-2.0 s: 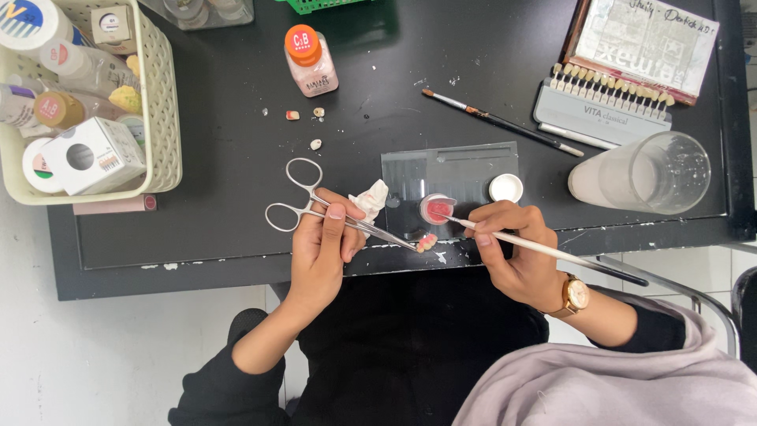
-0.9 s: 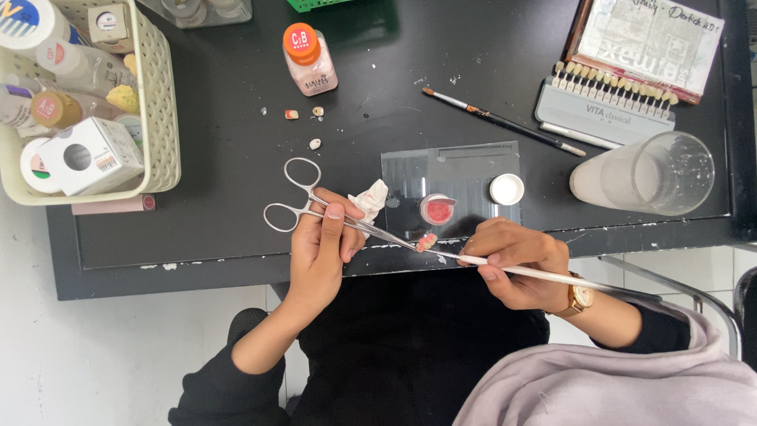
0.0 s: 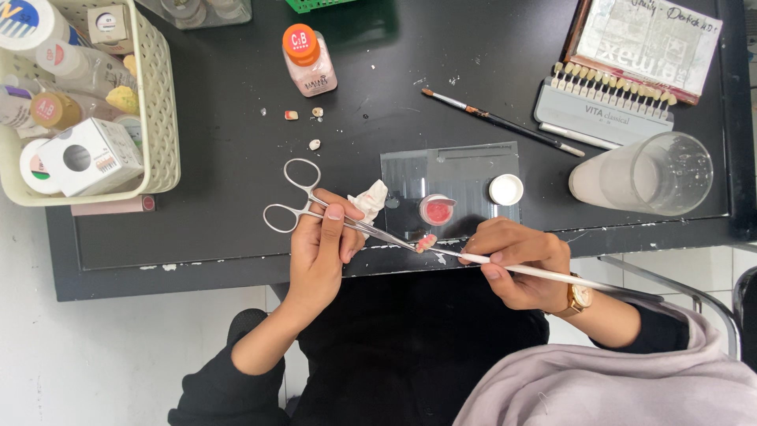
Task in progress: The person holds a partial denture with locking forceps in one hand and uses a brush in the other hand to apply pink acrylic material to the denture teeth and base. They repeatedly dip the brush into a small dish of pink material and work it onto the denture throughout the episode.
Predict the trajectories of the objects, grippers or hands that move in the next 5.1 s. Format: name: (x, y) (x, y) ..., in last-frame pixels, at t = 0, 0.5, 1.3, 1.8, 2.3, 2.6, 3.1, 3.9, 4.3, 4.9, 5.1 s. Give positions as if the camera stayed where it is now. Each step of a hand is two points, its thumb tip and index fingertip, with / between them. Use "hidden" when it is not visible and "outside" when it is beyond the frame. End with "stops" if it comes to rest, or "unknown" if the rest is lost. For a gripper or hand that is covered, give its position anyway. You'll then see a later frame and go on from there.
white-handled brush: (545, 273) (545, 274) (541, 278) (538, 284) (534, 289) (530, 301) (517, 311) (533, 302) (530, 303) (539, 295) (536, 295)
right hand: (486, 263)/(499, 254) (485, 263)/(496, 254) (481, 267)/(493, 257) (479, 274)/(494, 263) (475, 275)/(488, 266) (472, 281)/(491, 278) (463, 283)/(481, 286) (475, 275)/(498, 274) (472, 274)/(491, 280) (477, 274)/(501, 268) (472, 273)/(497, 267)

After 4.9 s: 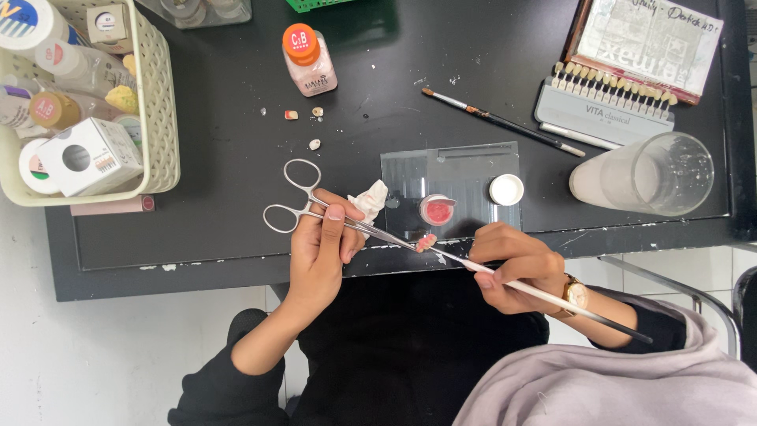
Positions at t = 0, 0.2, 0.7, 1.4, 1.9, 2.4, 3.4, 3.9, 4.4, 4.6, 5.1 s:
white-handled brush: (539, 295) (536, 295) (536, 294) (539, 293) (544, 292) (544, 292) (543, 256) (542, 252) (551, 251) (555, 262) (551, 266)
right hand: (477, 274)/(501, 268) (472, 273)/(497, 267) (472, 270)/(494, 264) (476, 271)/(499, 266) (478, 269)/(502, 266) (480, 265)/(501, 263) (486, 229)/(513, 223) (481, 225)/(505, 221) (498, 234)/(525, 229) (497, 245)/(524, 238) (489, 249)/(515, 244)

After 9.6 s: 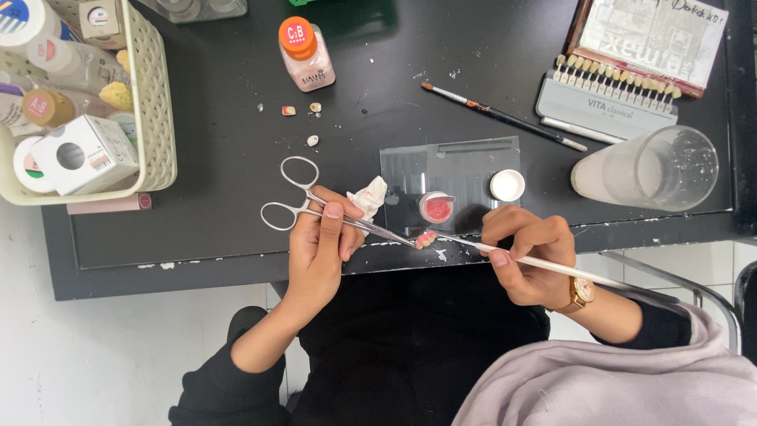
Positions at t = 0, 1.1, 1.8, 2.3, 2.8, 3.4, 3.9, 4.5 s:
white-handled brush: (556, 267) (555, 268) (547, 249) (543, 248) (547, 244) (549, 265) (546, 267) (543, 268)
right hand: (494, 249)/(518, 244) (493, 252)/(516, 247) (486, 223)/(509, 218) (480, 221)/(503, 216) (484, 224)/(506, 218) (489, 251)/(510, 248) (485, 254)/(504, 250) (481, 255)/(500, 251)

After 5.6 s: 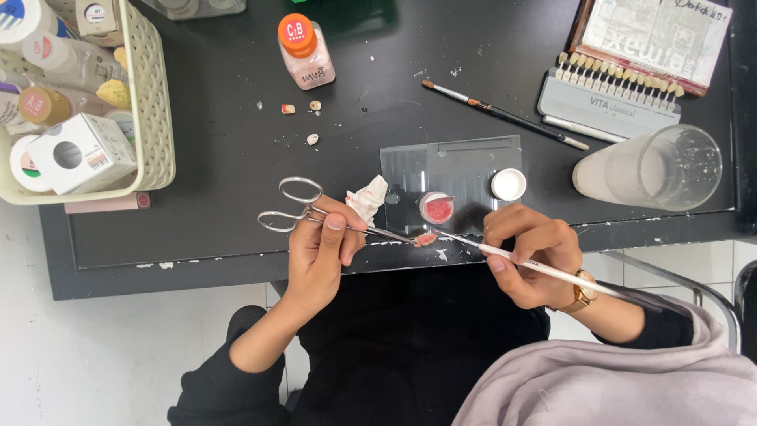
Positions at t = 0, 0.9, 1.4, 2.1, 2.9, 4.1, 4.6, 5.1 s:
white-handled brush: (542, 269) (520, 275) (563, 257) (555, 264) (554, 261) (551, 263) stops
left hand: (335, 217)/(357, 229) (327, 203)/(350, 217) (328, 205)/(350, 218) (328, 206)/(352, 219) (327, 206)/(349, 219) (319, 207)/(342, 220) stops
right hand: (491, 255)/(518, 250) (473, 259)/(488, 253) (492, 248)/(519, 237) (479, 250)/(500, 243) (479, 247)/(500, 240) (471, 249)/(496, 241) stops

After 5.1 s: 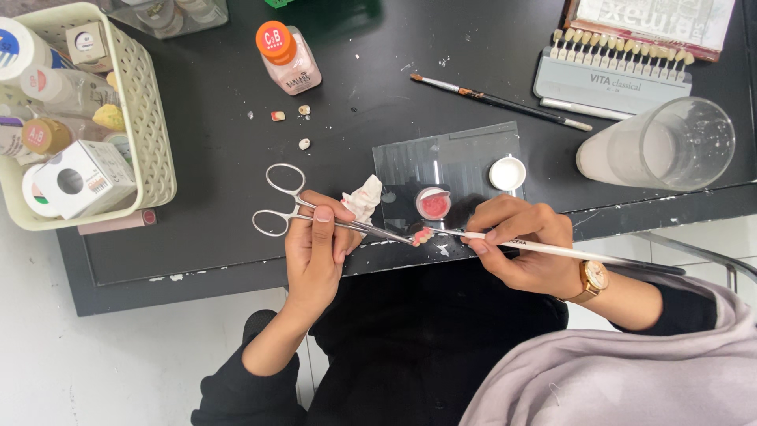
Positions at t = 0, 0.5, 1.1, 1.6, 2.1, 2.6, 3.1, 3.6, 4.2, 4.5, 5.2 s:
white-handled brush: (557, 251) (559, 247) (548, 241) (569, 249) (555, 260) (568, 243) (543, 254) (548, 246) (550, 246) (550, 240) (550, 232)
right hand: (474, 240)/(496, 231) (480, 232)/(502, 223) (469, 218)/(489, 208) (488, 242)/(515, 230) (470, 252)/(485, 244) (487, 229)/(511, 218) (470, 223)/(489, 224) (468, 224)/(490, 215) (469, 223)/(492, 215) (474, 218)/(497, 209) (472, 214)/(496, 203)

